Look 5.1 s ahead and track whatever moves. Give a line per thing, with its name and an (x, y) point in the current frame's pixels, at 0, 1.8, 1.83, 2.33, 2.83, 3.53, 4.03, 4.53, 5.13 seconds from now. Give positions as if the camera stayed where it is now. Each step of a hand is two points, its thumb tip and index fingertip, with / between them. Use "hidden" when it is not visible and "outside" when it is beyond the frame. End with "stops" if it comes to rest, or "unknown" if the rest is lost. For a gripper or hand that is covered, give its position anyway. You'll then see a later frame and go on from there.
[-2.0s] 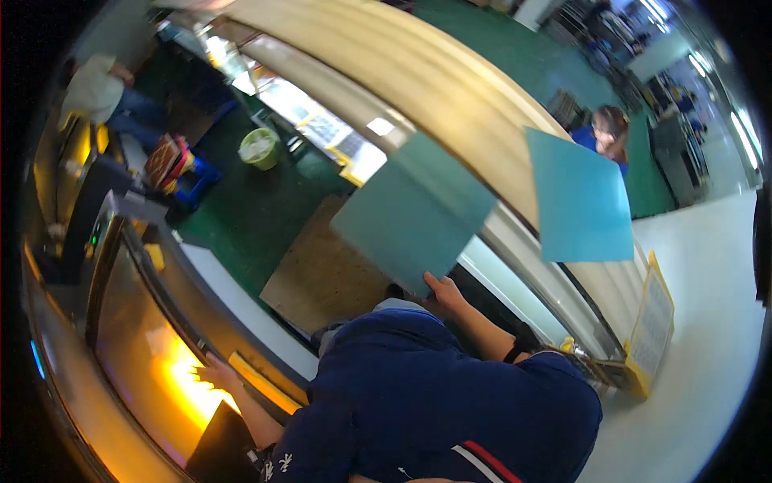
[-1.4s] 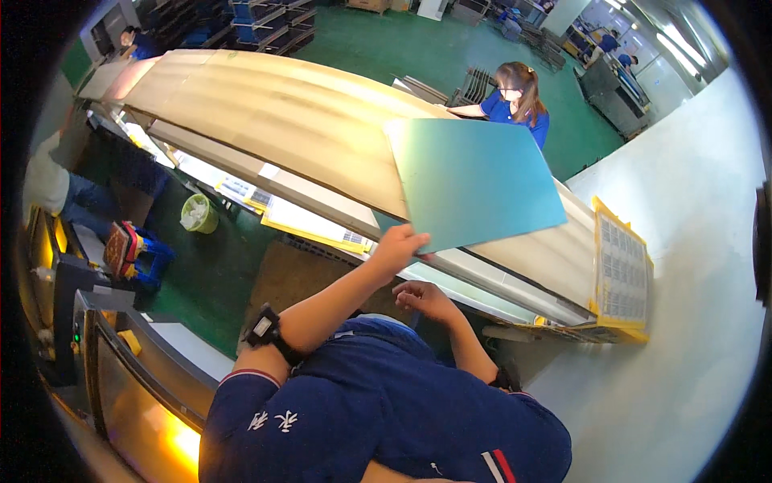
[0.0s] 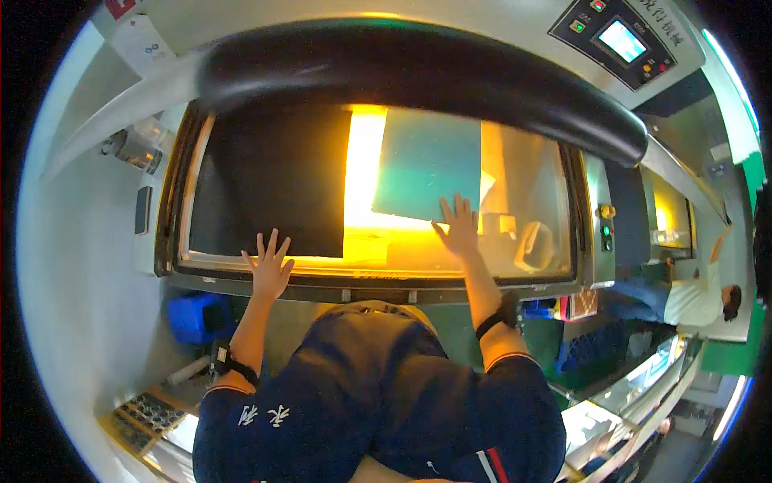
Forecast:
teal sheet: (428, 167) (426, 138) stops
glass exposure drawer with hinged lid: (376, 193) (373, 169) (372, 166) (366, 181) (414, 161) stops
yellow squeegee: hidden hidden hidden hidden hidden hidden hidden (408, 343) (435, 263)
left hand: (292, 262)/(288, 239) (378, 323)/(363, 316) (378, 322)/(362, 316) (375, 328)/(369, 321) (318, 354)/(295, 349) (317, 282)/(306, 268) (314, 281)/(305, 269) (356, 363)/(362, 353) (375, 272)/(391, 245)
right hand: (439, 221)/(448, 198) (472, 286)/(467, 293) (473, 277)/(469, 284) (448, 160)/(445, 167) (437, 229)/(436, 234) (429, 340)/(425, 344) (437, 361)/(433, 362) (483, 371)/(486, 361) (488, 268)/(476, 250)

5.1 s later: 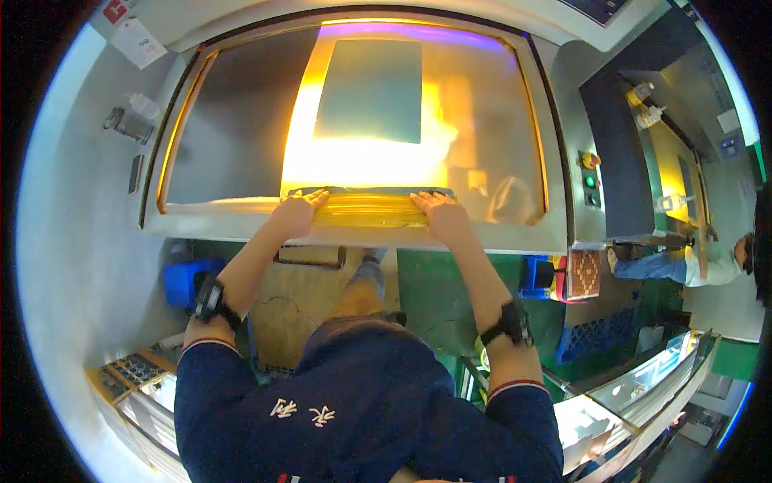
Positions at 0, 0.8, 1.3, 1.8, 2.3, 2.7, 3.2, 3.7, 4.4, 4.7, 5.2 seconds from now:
yellow squeegee: (369, 206) (381, 42) (372, 115) (389, 200) (410, 79) (406, 32) (383, 193) (378, 224) (336, 251) (325, 257) (271, 365)
left hand: (308, 215)/(327, 189) (330, 43)/(346, 34) (328, 122)/(340, 107) (323, 212)/(345, 186) (356, 78)/(375, 64) (356, 36)/(372, 28) (319, 194)/(343, 173) (317, 243)/(338, 214) (283, 300)/(287, 264) (282, 316)/(280, 280) (308, 408)/(293, 396)
right hand: (431, 214)/(415, 194) (430, 50)/(416, 39) (425, 130)/(415, 118) (447, 207)/(431, 187) (463, 89)/(447, 71) (446, 47)/(434, 38) (436, 189)/(426, 168) (444, 239)/(431, 211) (569, 205)/(596, 198) (570, 208)/(597, 198) (573, 197)/(591, 198)

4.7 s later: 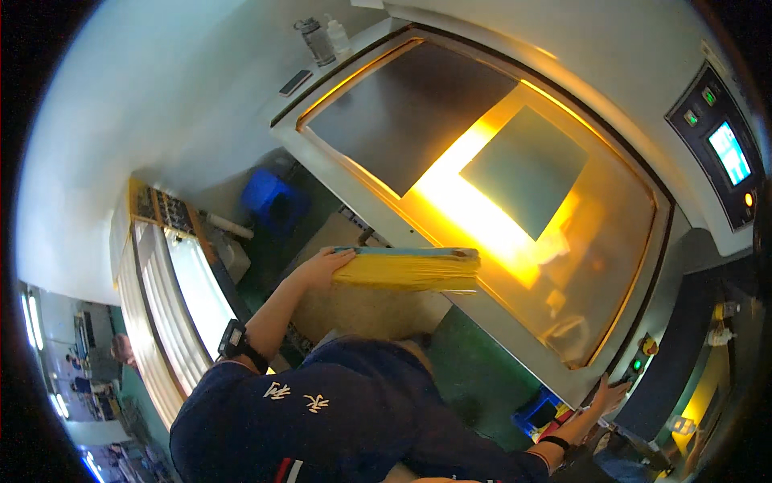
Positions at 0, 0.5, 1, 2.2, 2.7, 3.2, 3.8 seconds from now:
glass exposure drawer with hinged lid: (485, 179) (485, 179) (485, 179) (499, 159) (530, 130) (522, 88) hidden
yellow squeegee: (404, 268) (288, 306) (363, 241) hidden (425, 237) stops
glass exposure drawer with black mask: hidden hidden hidden hidden hidden (501, 131) (462, 131)
left hand: (332, 281)/(354, 255) (284, 358)/(281, 341) (356, 249)/(368, 243) (338, 214)/(341, 217) (339, 260)/(342, 261) (320, 214)/(325, 218) (297, 156)/(302, 159)
right hand: (608, 374)/(632, 381) (616, 367)/(629, 378) (457, 344)/(486, 337) (463, 291)/(459, 295) (517, 214)/(515, 218) (463, 175)/(468, 167) (428, 226)/(442, 232)

